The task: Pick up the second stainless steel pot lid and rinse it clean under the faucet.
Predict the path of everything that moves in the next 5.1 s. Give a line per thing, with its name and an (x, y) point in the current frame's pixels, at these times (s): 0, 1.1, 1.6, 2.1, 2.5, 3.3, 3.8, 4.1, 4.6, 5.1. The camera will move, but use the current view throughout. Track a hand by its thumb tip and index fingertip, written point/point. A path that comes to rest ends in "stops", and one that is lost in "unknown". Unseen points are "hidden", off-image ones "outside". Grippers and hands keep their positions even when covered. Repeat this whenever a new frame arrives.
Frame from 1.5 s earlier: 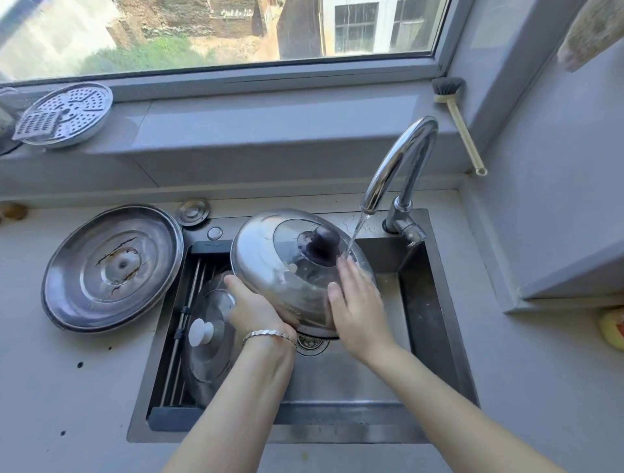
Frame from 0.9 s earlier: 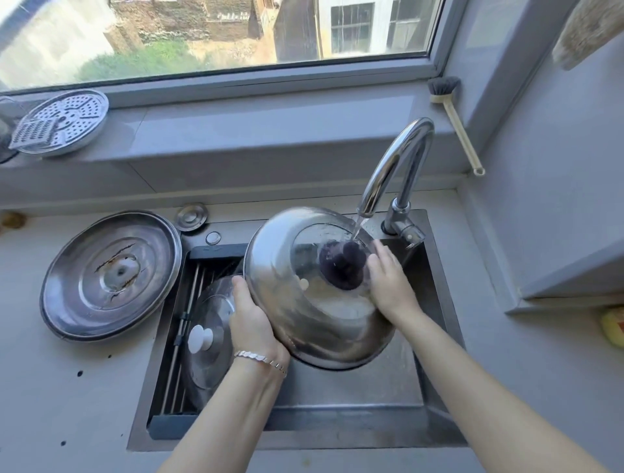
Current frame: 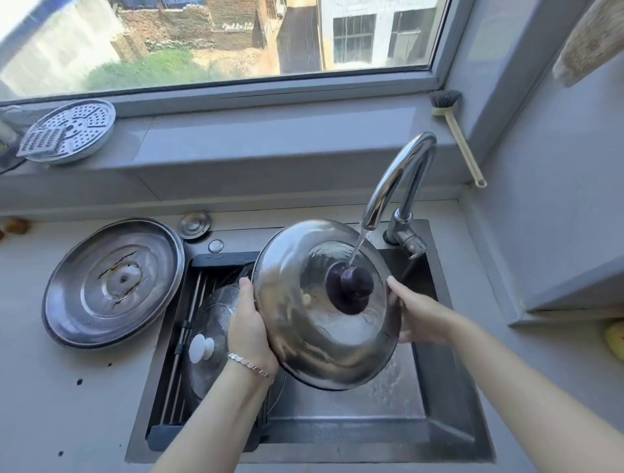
domed steel lid with glass center and dark knob: (328, 303) (354, 346) (387, 337) (350, 310) (370, 289) (346, 334) (344, 320) (352, 306) (374, 350) (273, 337)
left hand: (247, 274)/(292, 281) (351, 308)/(339, 321) (373, 323)/(369, 306) (284, 277)/(303, 277) (282, 290)/(330, 303) (289, 295)/(289, 322) (321, 303)/(301, 317) (336, 277)/(329, 295) (276, 352)/(283, 352) (186, 368)/(185, 370)
right hand: (383, 274)/(370, 299) (399, 312)/(393, 332) (444, 331)/(425, 310) (394, 364)/(367, 325) (430, 290)/(419, 250) (386, 268)/(390, 249) (344, 338)/(327, 347) (352, 330)/(374, 333) (438, 300)/(416, 313) (358, 275)/(330, 291)

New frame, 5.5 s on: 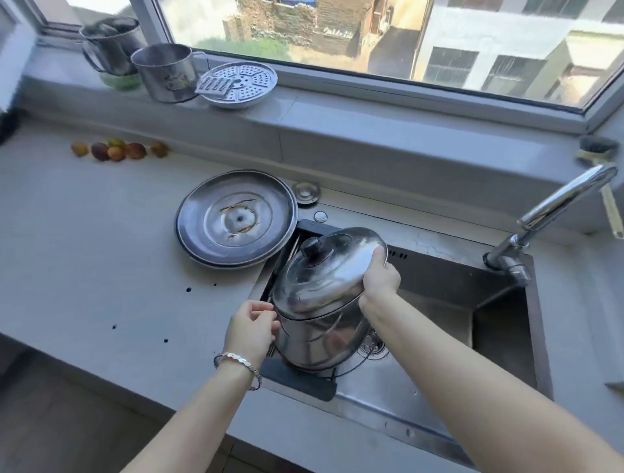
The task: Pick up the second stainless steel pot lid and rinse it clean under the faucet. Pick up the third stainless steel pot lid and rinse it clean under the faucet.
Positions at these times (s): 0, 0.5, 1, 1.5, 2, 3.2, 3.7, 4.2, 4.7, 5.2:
domed steel lid with glass center and dark knob: (329, 273) (307, 259) (302, 242) (442, 250) stops
large flat stainless steel lid with black knob: (237, 218) (237, 218) (234, 218) (243, 213) (377, 248) (434, 289) (438, 290) (465, 306) (471, 311) (488, 333)
chrome faucet handle: (519, 274) (519, 274) (519, 274) (519, 274) (519, 274) (524, 272) (529, 262) (543, 267) stops
left hand: (268, 311)/(273, 308) (251, 304)/(257, 301) (245, 254)/(248, 261) (235, 250)/(228, 242) (315, 254)/(303, 234) (379, 254)/(379, 239) (382, 256)/(384, 244) (395, 258)/(400, 280) (397, 263)/(404, 280) (401, 281)/(410, 299)
right hand: (381, 247)/(367, 261) (374, 248)/(380, 267) (367, 260)/(380, 247) (388, 286)/(381, 275) (500, 322)/(490, 315) (515, 281)/(509, 284) (517, 258)/(519, 262) (454, 302)/(451, 260) (462, 285)/(474, 252) (417, 289)/(411, 250)

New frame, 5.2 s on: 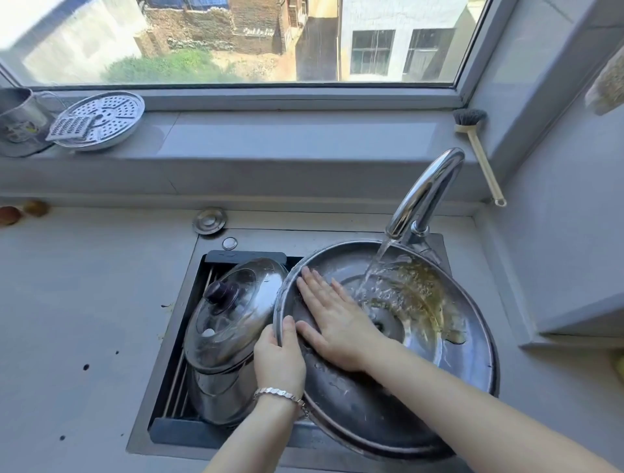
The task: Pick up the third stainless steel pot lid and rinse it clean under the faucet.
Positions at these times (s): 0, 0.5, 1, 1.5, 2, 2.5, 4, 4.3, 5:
large flat stainless steel lid with black knob: (385, 343) (346, 322) (333, 302) (347, 308) (394, 332) (372, 324) (405, 368) (378, 347) (358, 331)
left hand: (287, 313)/(297, 332) (258, 297)/(271, 321) (254, 284)/(267, 305) (288, 263)/(292, 292) (287, 303)/(309, 312) (278, 298)/(293, 331) (401, 345)/(372, 363) (338, 291)/(327, 334) (288, 278)/(320, 303)
right hand: (299, 321)/(298, 273) (365, 282)/(382, 249) (370, 315)/(389, 278) (365, 314)/(384, 291) (294, 293)/(293, 252) (358, 272)/(379, 241) (415, 329)/(383, 333) (377, 254)/(376, 237) (308, 284)/(314, 251)

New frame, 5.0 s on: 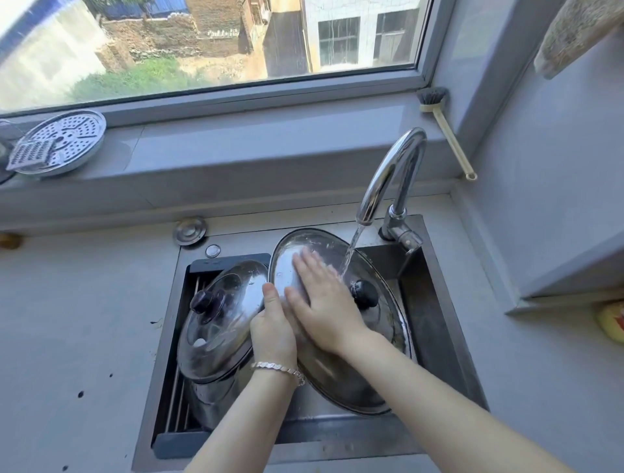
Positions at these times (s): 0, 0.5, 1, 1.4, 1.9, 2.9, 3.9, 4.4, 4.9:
large flat stainless steel lid with black knob: (341, 320) (293, 285) (298, 284) (315, 316) (334, 330) (338, 328) (350, 326) (383, 343) (372, 328)
left hand: (267, 278)/(300, 298) (210, 273)/(250, 297) (223, 278)/(264, 296) (225, 288)/(258, 312) (245, 282)/(274, 295) (271, 289)/(294, 323) (264, 312)/(277, 304) (312, 367)/(334, 370) (295, 317)/(308, 341)
right hand: (287, 281)/(291, 247) (344, 301)/(361, 277) (312, 304)/(338, 276) (363, 271)/(364, 256) (345, 253)/(345, 235) (300, 244)/(317, 223) (413, 295)/(404, 299) (437, 280)/(442, 276) (432, 300)/(440, 301)

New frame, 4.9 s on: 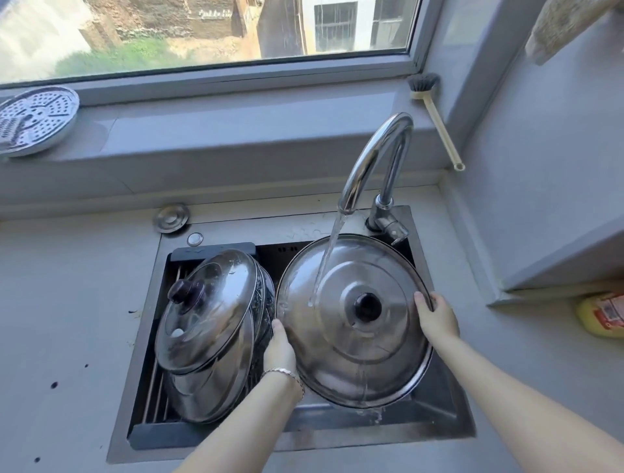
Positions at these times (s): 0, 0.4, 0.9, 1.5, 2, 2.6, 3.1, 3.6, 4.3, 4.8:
large flat stainless steel lid with black knob: (355, 319) (319, 328) (376, 325) (325, 326) (302, 316) (325, 321) (391, 355) (374, 347) (169, 332) (161, 365)
left hand: (276, 308)/(291, 332) (290, 291)/(281, 314) (333, 296)/(338, 314) (259, 303)/(271, 311) (267, 282)/(263, 279) (299, 290)/(282, 299) (284, 326)/(289, 329) (249, 362)/(256, 366) (114, 395)/(116, 393) (134, 407)/(137, 391)
right hand: (416, 292)/(425, 292) (379, 294)/(375, 289) (410, 295)/(404, 282) (386, 344)/(373, 345) (389, 240)/(384, 231) (300, 351)/(289, 317) (383, 282)/(375, 287) (358, 296)/(349, 292) (221, 245)/(197, 256) (195, 298)/(187, 300)

